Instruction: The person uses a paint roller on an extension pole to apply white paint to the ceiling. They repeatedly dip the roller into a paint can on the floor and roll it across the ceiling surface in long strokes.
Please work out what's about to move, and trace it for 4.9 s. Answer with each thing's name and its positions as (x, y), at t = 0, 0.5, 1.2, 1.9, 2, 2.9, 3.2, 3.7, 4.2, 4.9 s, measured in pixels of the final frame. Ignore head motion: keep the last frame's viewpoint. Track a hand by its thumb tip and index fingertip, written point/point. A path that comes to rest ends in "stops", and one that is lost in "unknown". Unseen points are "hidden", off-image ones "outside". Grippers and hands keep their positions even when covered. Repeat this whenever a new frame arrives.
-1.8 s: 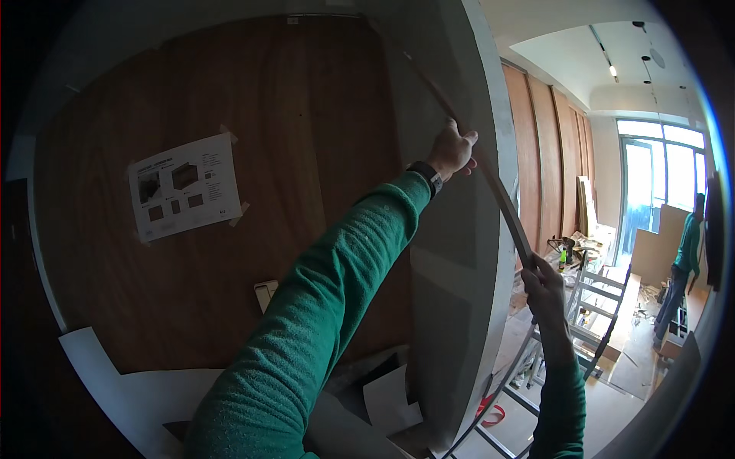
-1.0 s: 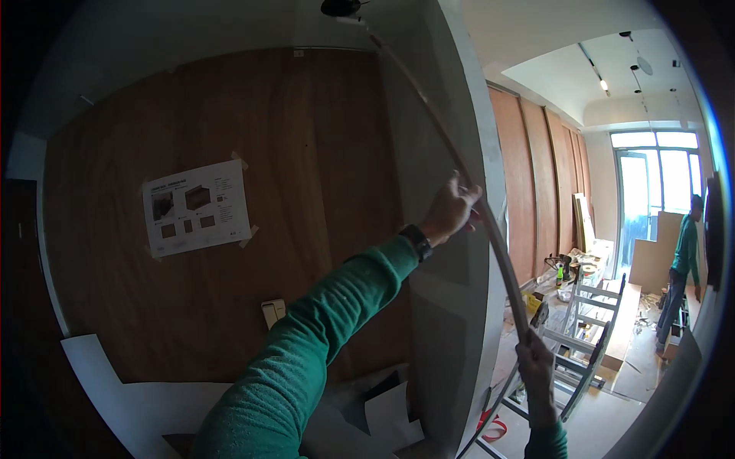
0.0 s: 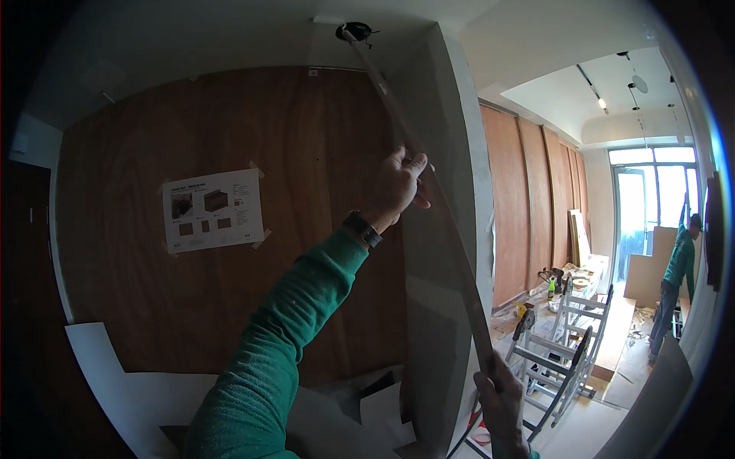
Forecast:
paint roller on a long wooden pole: (433, 181) (459, 176) (556, 164) (543, 174) (526, 170) (439, 201) (462, 195) (491, 202) (549, 196) (608, 207)
left hand: (424, 156)/(427, 157) (466, 176)/(447, 164) (593, 209)/(543, 149) (568, 189)/(515, 135) (549, 184)/(503, 138) (443, 191)/(442, 189) (460, 178)/(456, 180) (494, 187)/(465, 173) (570, 234)/(535, 184) (632, 245)/(601, 166)
right hand: (481, 378)/(489, 350) (487, 408)/(498, 388) (520, 447)/(525, 431) outside/(535, 435) (512, 457)/(529, 431) (476, 395)/(488, 367) (497, 379)/(506, 352) (518, 381)/(527, 358) (543, 416)/(549, 397) (567, 428)/(570, 416)

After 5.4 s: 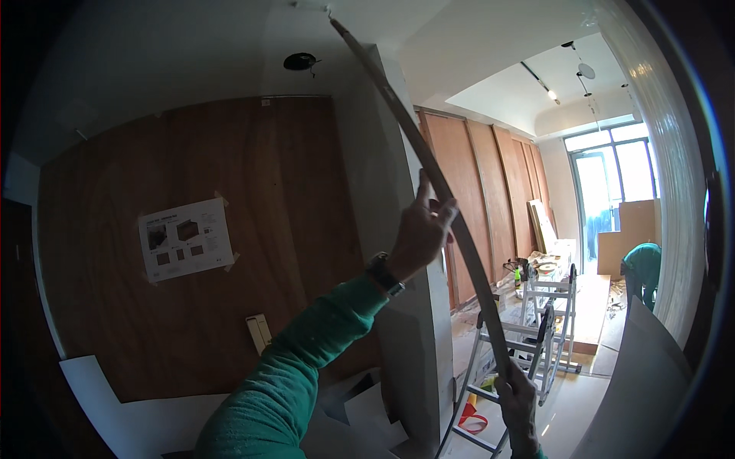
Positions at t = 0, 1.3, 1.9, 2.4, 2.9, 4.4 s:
paint roller on a long wooden pole: (448, 201) (442, 198) (513, 194) (535, 189) (488, 192) (473, 194)
left hand: (455, 203)/(423, 173) (447, 193)/(427, 177) (527, 215)/(494, 173) (551, 201)/(523, 164) (495, 191)/(473, 169) (482, 196)/(459, 176)
right hand: (500, 381)/(505, 359) (495, 342)/(497, 325) (526, 374)/(525, 363) (550, 360)/(551, 348) (532, 346)/(532, 331) (515, 331)/(515, 321)

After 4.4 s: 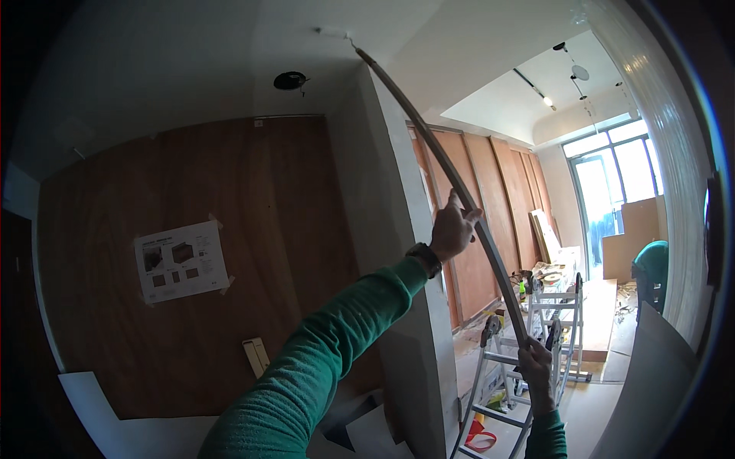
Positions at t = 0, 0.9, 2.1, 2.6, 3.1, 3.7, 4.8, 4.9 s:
paint roller on a long wooden pole: (471, 209) (493, 196) outside outside outside outside outside outside
left hand: (480, 211)/(455, 191) (490, 196)/(481, 186) outside outside outside outside outside outside
right hand: (521, 351)/(521, 340) (508, 449)/(511, 446) outside outside outside unknown

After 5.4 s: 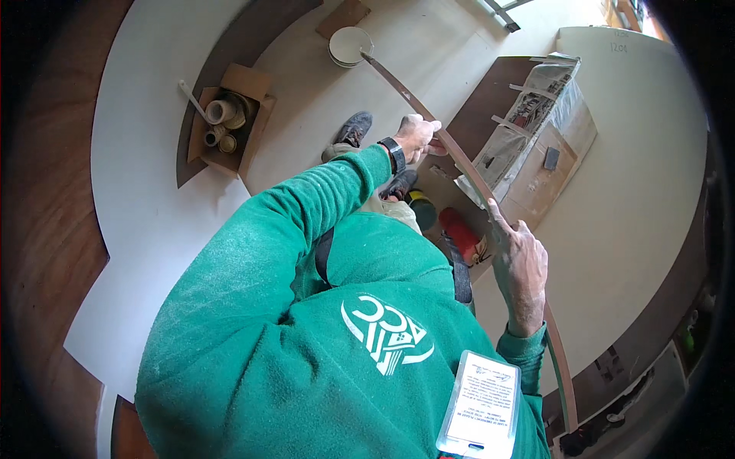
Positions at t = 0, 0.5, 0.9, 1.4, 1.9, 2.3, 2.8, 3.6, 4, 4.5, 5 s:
paint roller on a long wooden pole: (457, 155) (464, 166) (443, 174) (441, 207) (427, 186) (430, 193) (421, 195) (424, 183) (459, 159) hidden hidden
left hand: (437, 124)/(436, 128) (445, 133)/(444, 137) (432, 138)/(429, 142) (436, 175)/(433, 176) (421, 153)/(417, 153) (430, 167)/(425, 168) (421, 171)/(416, 171) (442, 196)/(432, 182) (470, 225)/(477, 209) unknown
right hand: (506, 236)/(495, 201) (514, 249)/(507, 215) (490, 295)/(490, 273) (465, 313)/(471, 296) (451, 289)/(457, 268) (446, 306)/(450, 292) (441, 307)/(440, 301) (434, 290)/(436, 287) (463, 235)/(462, 231) (482, 187)/(480, 180) (505, 120)/(503, 112)

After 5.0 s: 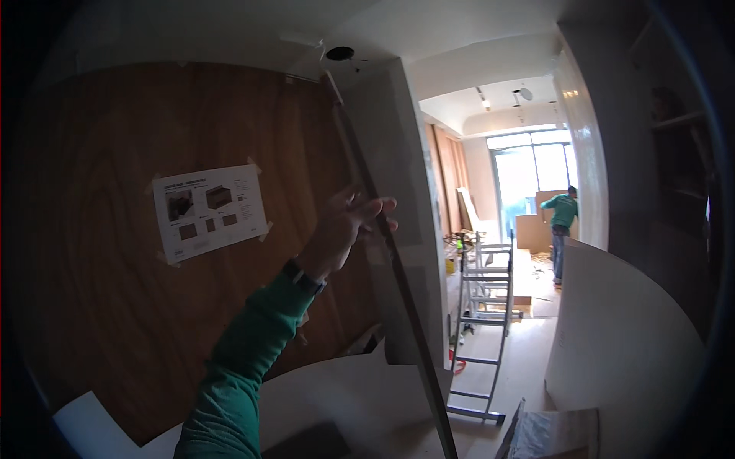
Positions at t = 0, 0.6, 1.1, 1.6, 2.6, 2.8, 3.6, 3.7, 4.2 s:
paint roller on a long wooden pole: (387, 235) (460, 175) (493, 160) (465, 195) (405, 196) (417, 197) (466, 191) (472, 190) (484, 194)
left hand: (377, 199)/(380, 193) (451, 130)/(450, 127) (479, 124)/(476, 124) (468, 189)/(460, 181) (395, 180)/(389, 182) (407, 179)/(405, 183) (489, 197)/(473, 194) (496, 199)/(480, 196) (517, 205)/(493, 195)
right hand: outside (514, 386)/(513, 382) (549, 330)/(547, 318) (513, 304)/(508, 296) (450, 262)/(447, 252) (463, 280)/(460, 269) (501, 335)/(497, 327) (502, 336)/(499, 330) (510, 345)/(505, 341)

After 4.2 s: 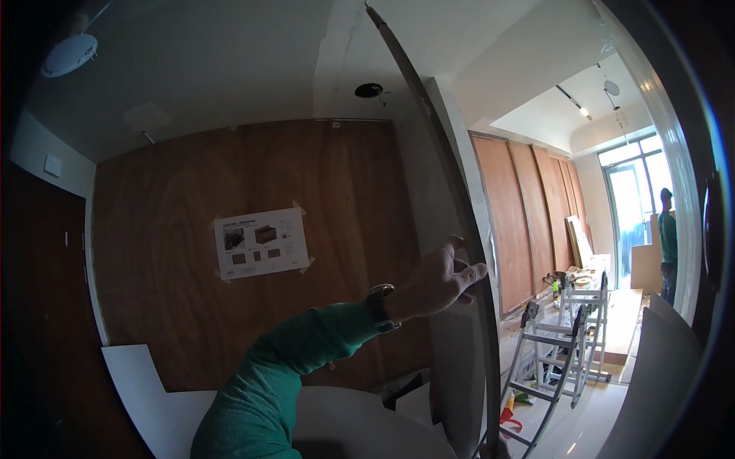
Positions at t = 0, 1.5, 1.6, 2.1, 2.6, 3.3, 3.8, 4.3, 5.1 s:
paint roller on a long wooden pole: (474, 243) (365, 260) (364, 260) (372, 264) (385, 252) (419, 241) (416, 243) (384, 254) (348, 260)
left hand: (484, 266)/(466, 247) (364, 242)/(367, 246) (363, 240)/(365, 244) (371, 245)/(373, 248) (384, 233)/(384, 238) (423, 260)/(415, 258) (415, 257)/(410, 262) (385, 253)/(387, 255) (346, 242)/(346, 246)
right hand: (484, 446)/(489, 437) (389, 356)/(395, 342) (387, 351)/(394, 337) (399, 362)/(405, 348) (418, 420)/(429, 404) (430, 454)/(444, 440) (431, 458)/(443, 445) (412, 442)/(425, 426) (368, 366)/(374, 353)

